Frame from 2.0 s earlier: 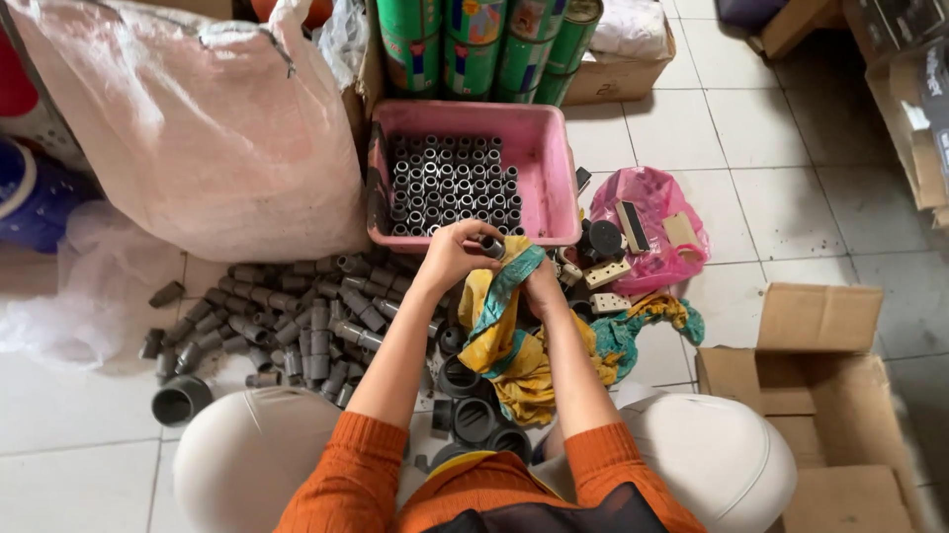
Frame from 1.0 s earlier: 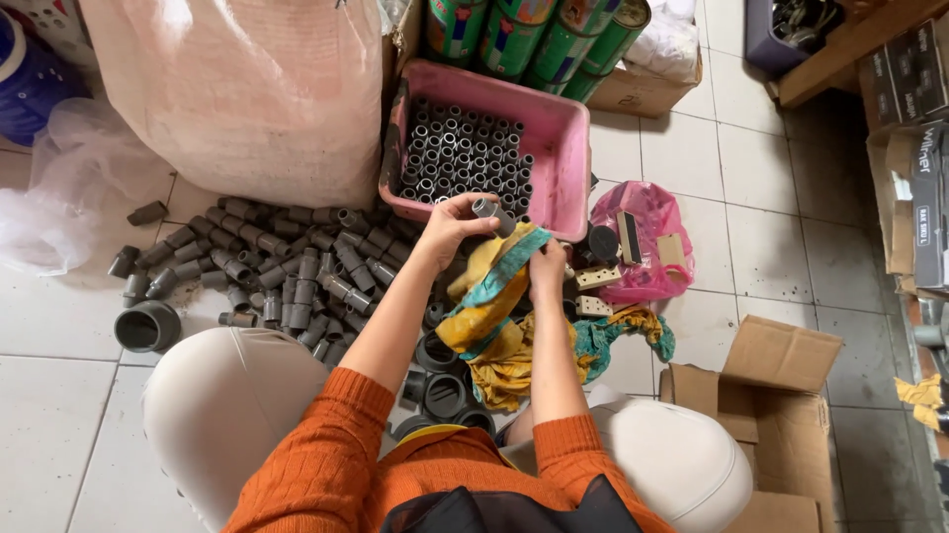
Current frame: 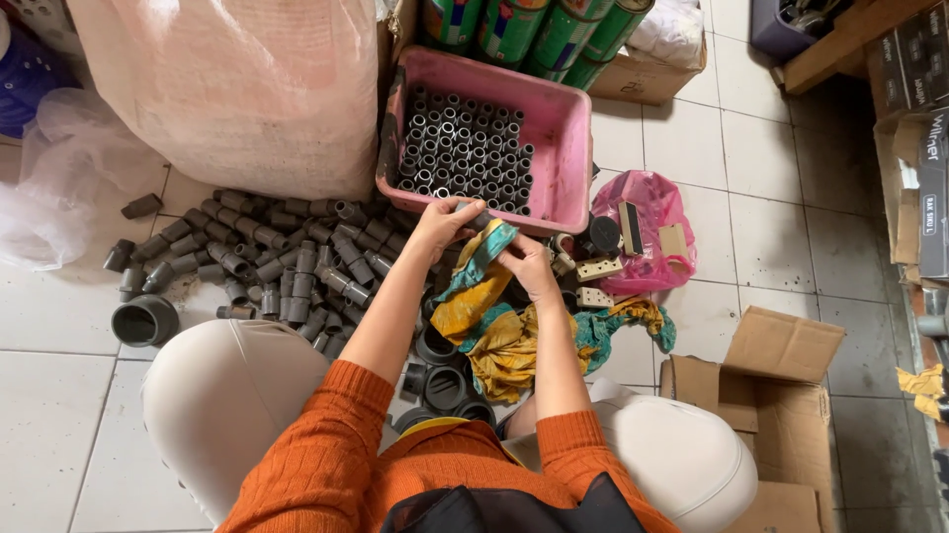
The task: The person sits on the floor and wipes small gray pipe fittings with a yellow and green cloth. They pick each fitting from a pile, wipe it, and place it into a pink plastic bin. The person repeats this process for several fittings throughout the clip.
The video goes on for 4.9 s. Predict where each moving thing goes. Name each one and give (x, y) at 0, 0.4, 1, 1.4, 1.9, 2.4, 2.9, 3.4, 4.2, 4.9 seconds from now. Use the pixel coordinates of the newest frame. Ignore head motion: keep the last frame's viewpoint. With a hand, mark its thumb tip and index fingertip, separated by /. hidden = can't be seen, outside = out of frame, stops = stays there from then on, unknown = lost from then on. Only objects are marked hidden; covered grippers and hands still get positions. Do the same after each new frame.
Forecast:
yellow and green cloth: (492, 308) (492, 313) (491, 317) (486, 318) (490, 307) (494, 313) (492, 322) (494, 325) (493, 322) (514, 335)
small gray pipe fitting: (476, 216) (464, 197) (462, 202) (469, 201) (455, 193) (497, 223) (482, 226) (485, 226) (486, 226) (507, 238)
left hand: (485, 205)/(479, 202) (482, 194)/(468, 181) (484, 202)/(469, 180) (478, 197)/(475, 178) (455, 186)/(445, 175) (500, 232)/(497, 212) (494, 212)/(484, 198) (499, 210)/(488, 202) (495, 221)/(479, 195) (506, 255)/(511, 221)
right hand: (487, 251)/(491, 233) (472, 265)/(474, 253) (466, 271)/(473, 269) (454, 275)/(461, 236) (499, 250)/(504, 234) (494, 234)/(503, 218) (453, 272)/(470, 247) (463, 270)/(481, 251) (458, 273)/(476, 229) (502, 237)/(512, 220)

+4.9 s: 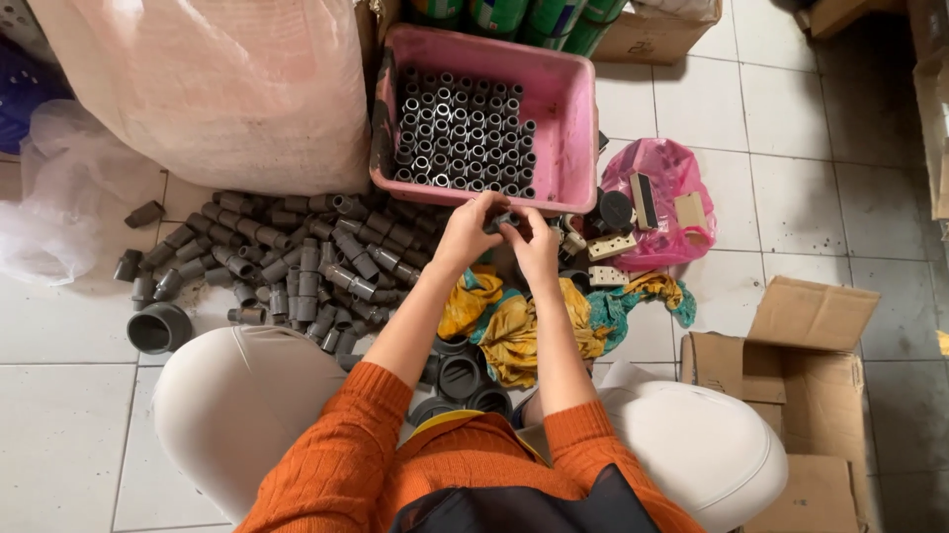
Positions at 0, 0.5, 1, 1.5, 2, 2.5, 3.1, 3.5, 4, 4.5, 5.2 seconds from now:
yellow and green cloth: (519, 323) (541, 315) (544, 312) (518, 312) stops
small gray pipe fitting: (506, 222) (493, 270) (497, 259) (485, 257) (512, 221) (553, 126) (542, 94) (538, 99) (537, 107) (534, 102) (522, 84)
small gray pipe fitting: hidden hidden hidden (468, 264) (490, 236) (517, 145) hidden hidden hidden hidden hidden
left hand: (506, 240)/(509, 204) (458, 329)/(469, 296) (454, 322)/(469, 299) (471, 277)/(471, 254) (503, 246)/(502, 221) (524, 152)/(527, 127) (513, 108)/(513, 94) (512, 112)/(510, 95) (510, 110)/(511, 99) (510, 111)/(510, 100) (504, 100)/(515, 96)
right hand: (500, 222)/(510, 203) (490, 271)/(495, 257) (503, 262)/(508, 246) (479, 266)/(480, 244) (513, 228)/(513, 206) (557, 135)/(563, 111) (544, 101)/(542, 82) (536, 107)/(534, 89) (537, 114)/(531, 97) (541, 108)/(529, 91) (525, 84)/(523, 75)

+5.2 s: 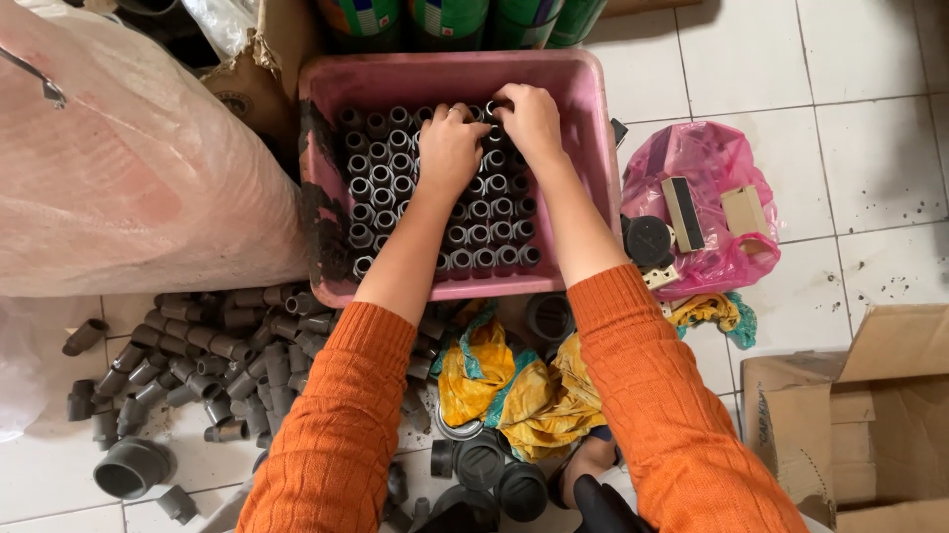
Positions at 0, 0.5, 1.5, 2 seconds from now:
left hand: (474, 139)/(487, 131) (471, 132)/(482, 115) (450, 393)/(450, 381) (387, 394)/(384, 401)
right hand: (499, 111)/(494, 99) (506, 111)/(503, 93) (476, 396)/(468, 387) (500, 357)/(512, 347)

